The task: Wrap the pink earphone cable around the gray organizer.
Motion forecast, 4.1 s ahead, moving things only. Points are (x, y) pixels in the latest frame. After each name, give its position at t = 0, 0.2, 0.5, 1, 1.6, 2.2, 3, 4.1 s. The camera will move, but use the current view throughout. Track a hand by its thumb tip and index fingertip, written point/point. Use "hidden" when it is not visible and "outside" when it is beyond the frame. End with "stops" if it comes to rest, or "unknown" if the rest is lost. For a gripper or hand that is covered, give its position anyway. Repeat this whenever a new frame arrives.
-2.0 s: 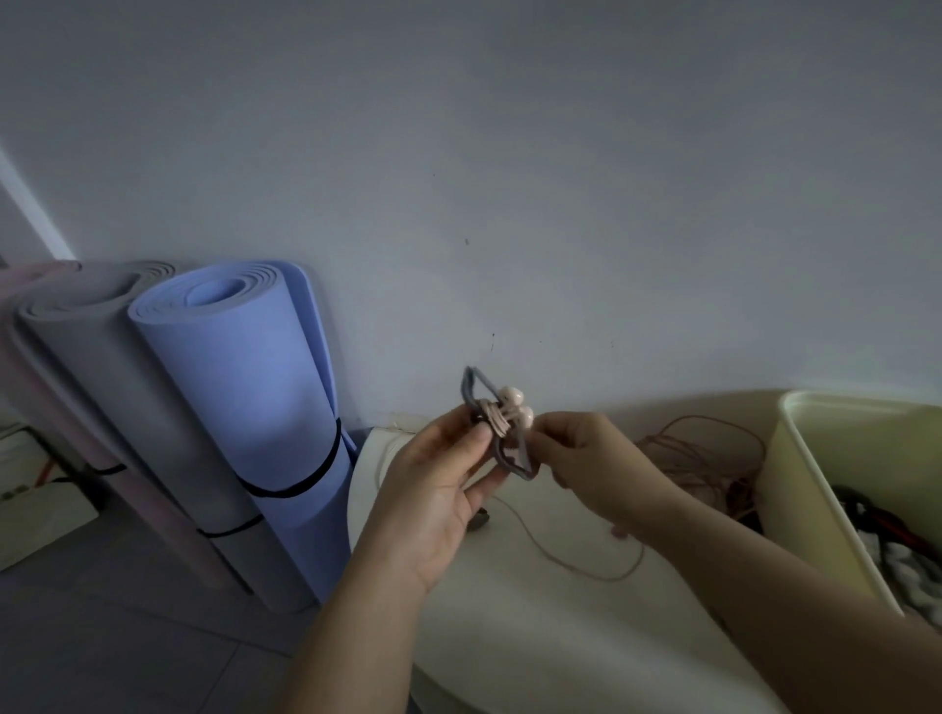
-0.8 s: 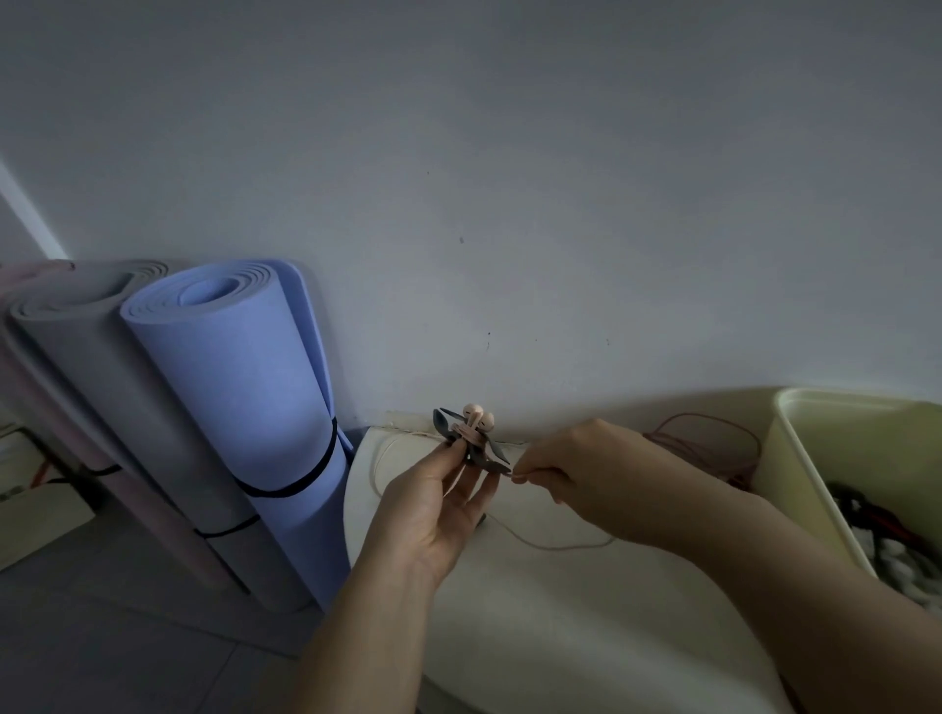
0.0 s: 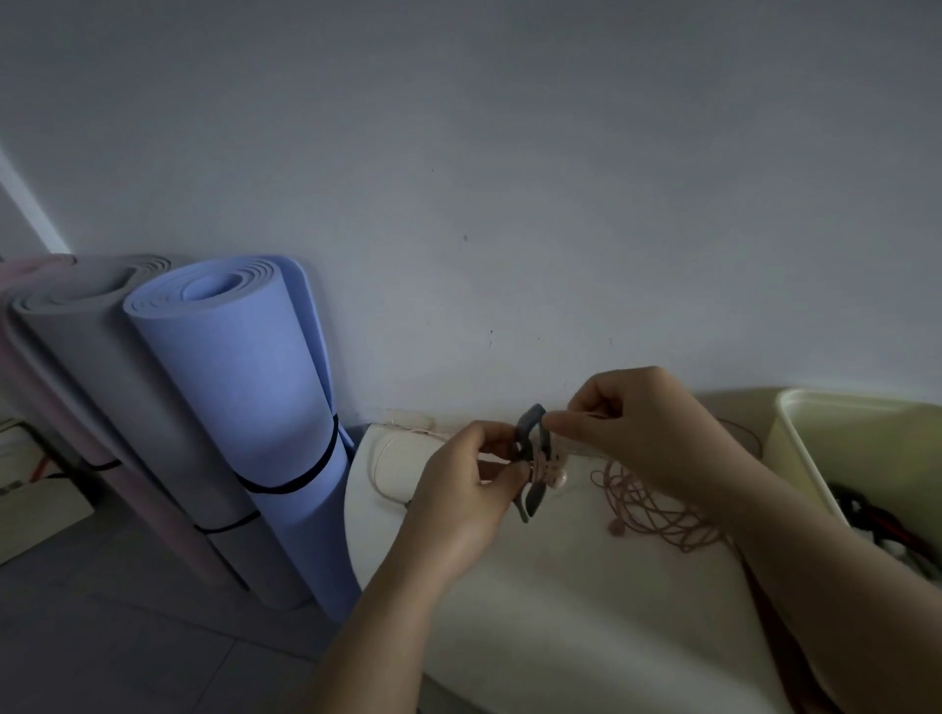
gray cable organizer: (530, 462) (537, 492) (526, 510) (456, 407) (501, 460) (531, 500) (479, 432) (541, 490)
pale pink earphones: (546, 470) (556, 498) (541, 519) (461, 395) (514, 467) (543, 511) (488, 423) (557, 488)
left hand: (526, 451)/(529, 429) (538, 476)/(552, 461) (522, 501)/(540, 474) (461, 408)/(471, 386) (499, 453)/(503, 433) (520, 495)/(539, 465) (483, 423)/(490, 408) (537, 486)/(549, 456)
right hand: (541, 413)/(575, 430) (539, 447)/(581, 445) (544, 465)/(569, 464) (503, 433)/(493, 466) (522, 440)/(532, 446) (553, 446)/(560, 461) (506, 464)/(511, 486) (536, 441)/(534, 437)

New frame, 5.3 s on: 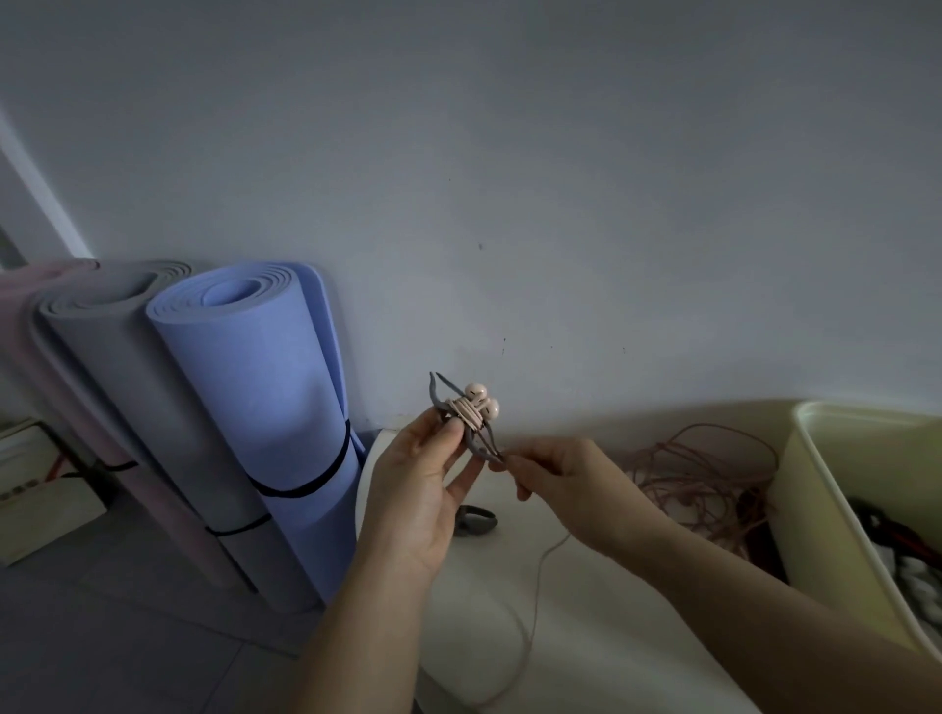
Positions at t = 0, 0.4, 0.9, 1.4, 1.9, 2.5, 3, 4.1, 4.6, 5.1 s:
gray cable organizer: (465, 418) (487, 441) (542, 492) (552, 477) (468, 416) (540, 490) (558, 475) (526, 478) (545, 500) (536, 459)
pale pink earphones: (473, 408) (497, 438) (557, 498) (567, 484) (474, 405) (557, 499) (572, 483) (541, 485) (560, 506) (550, 458)
left hand: (464, 420)/(477, 393) (488, 433)/(484, 416) (535, 486)/(549, 458) (549, 484)/(553, 448) (471, 416)/(482, 388) (536, 478)/(547, 454) (547, 477)/(560, 442) (518, 469)/(531, 445) (535, 492)/(553, 465) (528, 466)/(545, 434)
right hand: (507, 450)/(494, 474) (508, 455)/(510, 469) (560, 433)/(574, 446) (557, 444)/(572, 476) (510, 452)/(490, 469) (566, 405)/(580, 427) (570, 398)/(576, 435) (551, 434)/(568, 439) (564, 416)/(583, 437) (530, 431)/(531, 462)

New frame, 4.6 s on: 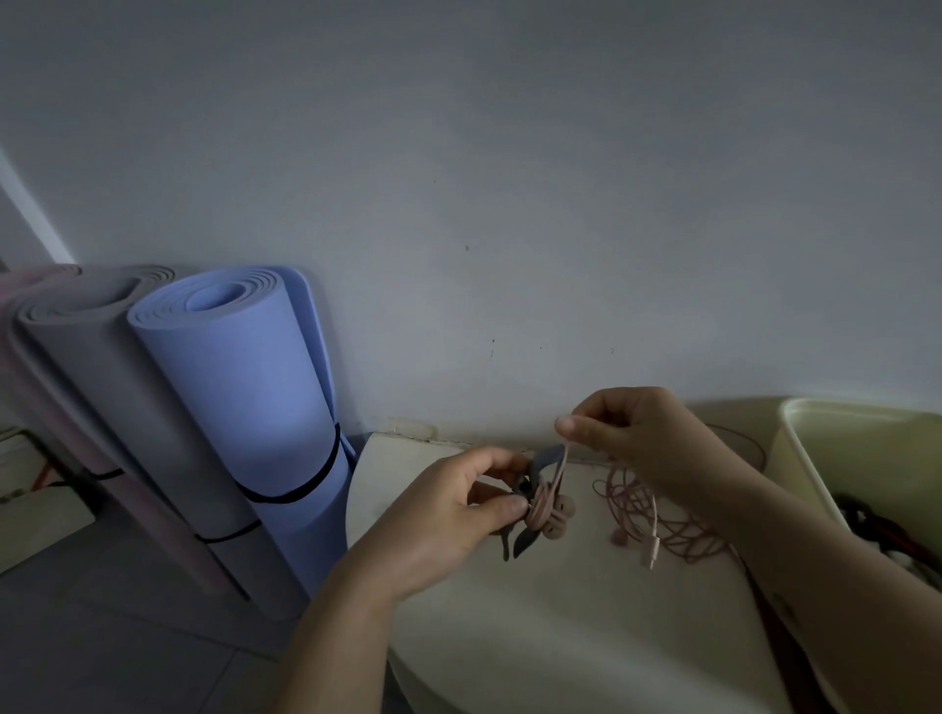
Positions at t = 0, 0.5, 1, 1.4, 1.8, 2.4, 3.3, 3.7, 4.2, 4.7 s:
gray cable organizer: (533, 502) (524, 461) (477, 430) (482, 443) (527, 471) (549, 481) (550, 506) (484, 469) (484, 444) (511, 467)
pale pink earphones: (548, 508) (537, 459) (482, 416) (490, 433) (541, 482) (561, 503) (555, 496) (483, 481) (482, 460) (517, 461)
left hand: (523, 493)/(541, 466) (515, 468)/(532, 435) (479, 432)/(488, 402) (489, 436)/(483, 420) (533, 469)/(542, 442) (566, 491)/(546, 455) (534, 451)/(569, 456) (476, 443)/(502, 443) (452, 414)/(483, 403) (491, 422)/(529, 448)
right hand: (551, 417)/(570, 438) (518, 433)/(519, 464) (511, 457)/(515, 485) (518, 467)/(528, 489) (547, 431)/(559, 431) (556, 435)/(566, 441) (542, 454)/(548, 463) (500, 482)/(485, 487) (513, 459)/(511, 456) (530, 456)/(521, 433)

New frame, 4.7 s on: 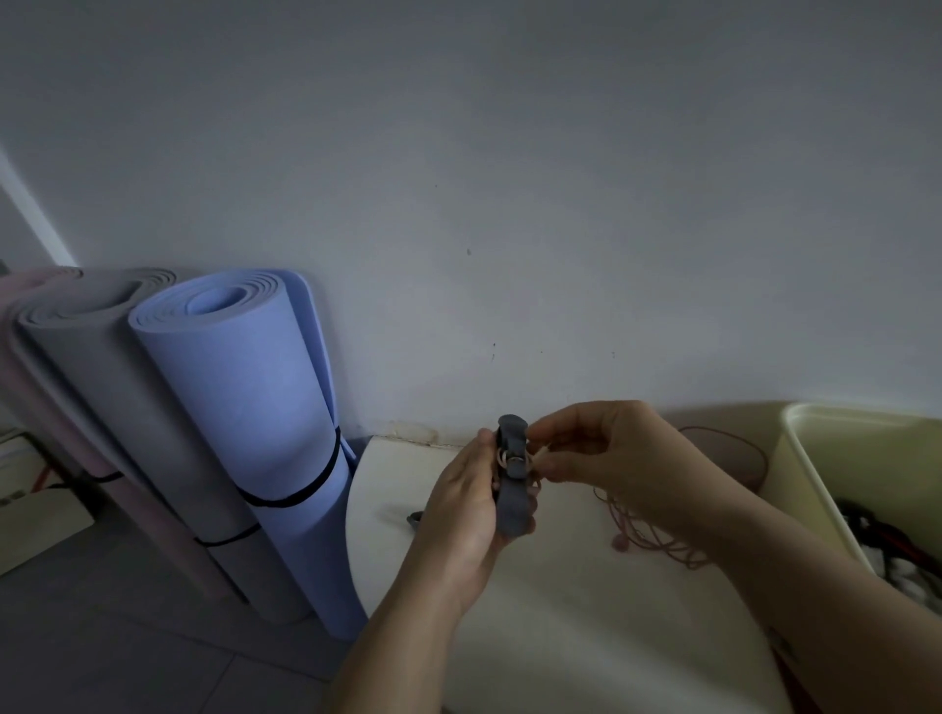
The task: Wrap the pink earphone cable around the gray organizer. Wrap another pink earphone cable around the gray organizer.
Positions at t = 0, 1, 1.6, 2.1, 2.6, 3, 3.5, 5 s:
gray cable organizer: (512, 473) (489, 463) (767, 452) hidden hidden hidden hidden hidden
pale pink earphones: (518, 467) (492, 462) (761, 466) hidden hidden hidden hidden hidden
pink earphones: (652, 530) (652, 530) (652, 530) (652, 530) (652, 530) (651, 508) (579, 530) (583, 292)
tangled pink earphones: hidden hidden hidden hidden hidden hidden (612, 556) (640, 457)
left hand: (492, 427)/(530, 454) (465, 425)/(500, 435) (742, 440)/(778, 417) (870, 589)/(859, 539) (653, 548)/(673, 532) (552, 517)/(566, 499) (542, 518)/(560, 508) (384, 202)/(413, 228)
right hand: (531, 461)/(522, 439) (540, 453)/(533, 441) (735, 481)/(740, 433) (860, 495)/(854, 485) (711, 460)/(688, 449) (621, 558)/(635, 529) (559, 429)/(552, 459) (731, 113)/(705, 138)

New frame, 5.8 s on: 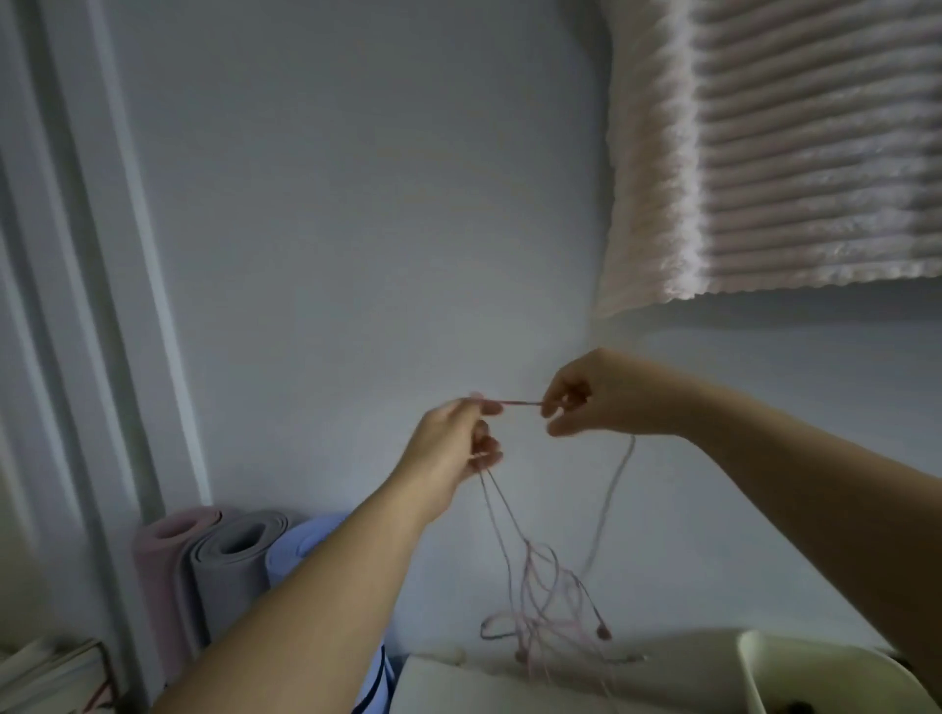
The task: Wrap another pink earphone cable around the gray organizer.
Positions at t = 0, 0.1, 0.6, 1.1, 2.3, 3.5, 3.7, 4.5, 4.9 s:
gray cable organizer: outside outside outside outside outside outside outside (469, 664) (476, 578)
pink earphones: (527, 552) (525, 530) (508, 503) (492, 504) (466, 545) (485, 576) (493, 620) (502, 614) (480, 565)
tangled pink earphones: (556, 633) (555, 626) (542, 619) (607, 611) outside stops
left hand: (480, 397)/(502, 412) (441, 377)/(470, 399) (430, 413)/(432, 462) (403, 461)/(396, 524) (445, 479)/(478, 497) (446, 676)/(471, 657) outside/(456, 707) (469, 679)/(464, 684) (473, 588)/(484, 572)
right hand: (542, 423)/(543, 419) (579, 452)/(579, 453) (645, 449)/(611, 466) (604, 433)/(617, 464) (584, 601)/(588, 618) (490, 538)/(491, 558) (491, 586)/(499, 600) (500, 586)/(506, 600) (477, 534)/(482, 542)

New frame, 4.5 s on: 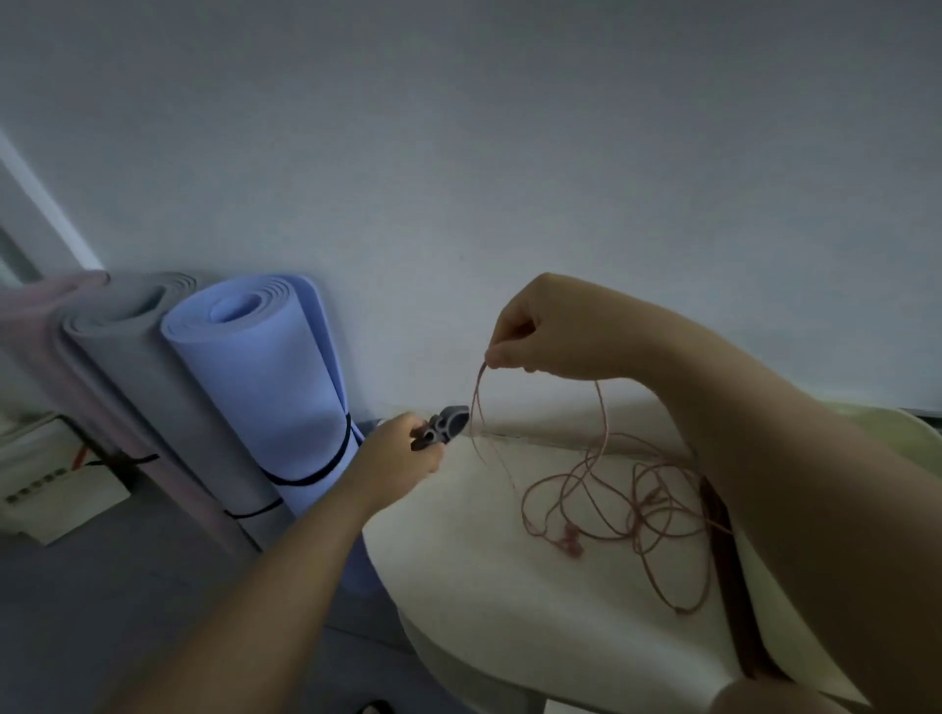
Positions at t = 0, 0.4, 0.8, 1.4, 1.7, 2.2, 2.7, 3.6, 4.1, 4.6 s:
gray cable organizer: (440, 428) (438, 332) (415, 313) (420, 300) (395, 228) (449, 342) (425, 458) (359, 385) (398, 409) (420, 423)
pink earphones: (483, 380) (452, 307) (433, 290) (440, 274) (430, 216) (448, 185) (433, 220) (430, 487) (462, 504) (463, 504)
left hand: (440, 442)/(434, 446) (441, 347)/(458, 326) (424, 342)/(463, 293) (449, 310)/(474, 276) (443, 267)/(463, 225) (481, 341)/(503, 312) (462, 425)/(475, 415) (383, 375)/(404, 375) (400, 405)/(412, 404) (421, 426)/(434, 421)
right hand: (481, 347)/(488, 364) (445, 258)/(455, 274) (414, 216)/(433, 239) (416, 195)/(446, 224) (420, 60)/(443, 101) outside outside (481, 243)/(470, 259) (422, 428)/(426, 425) (443, 443)/(448, 431)

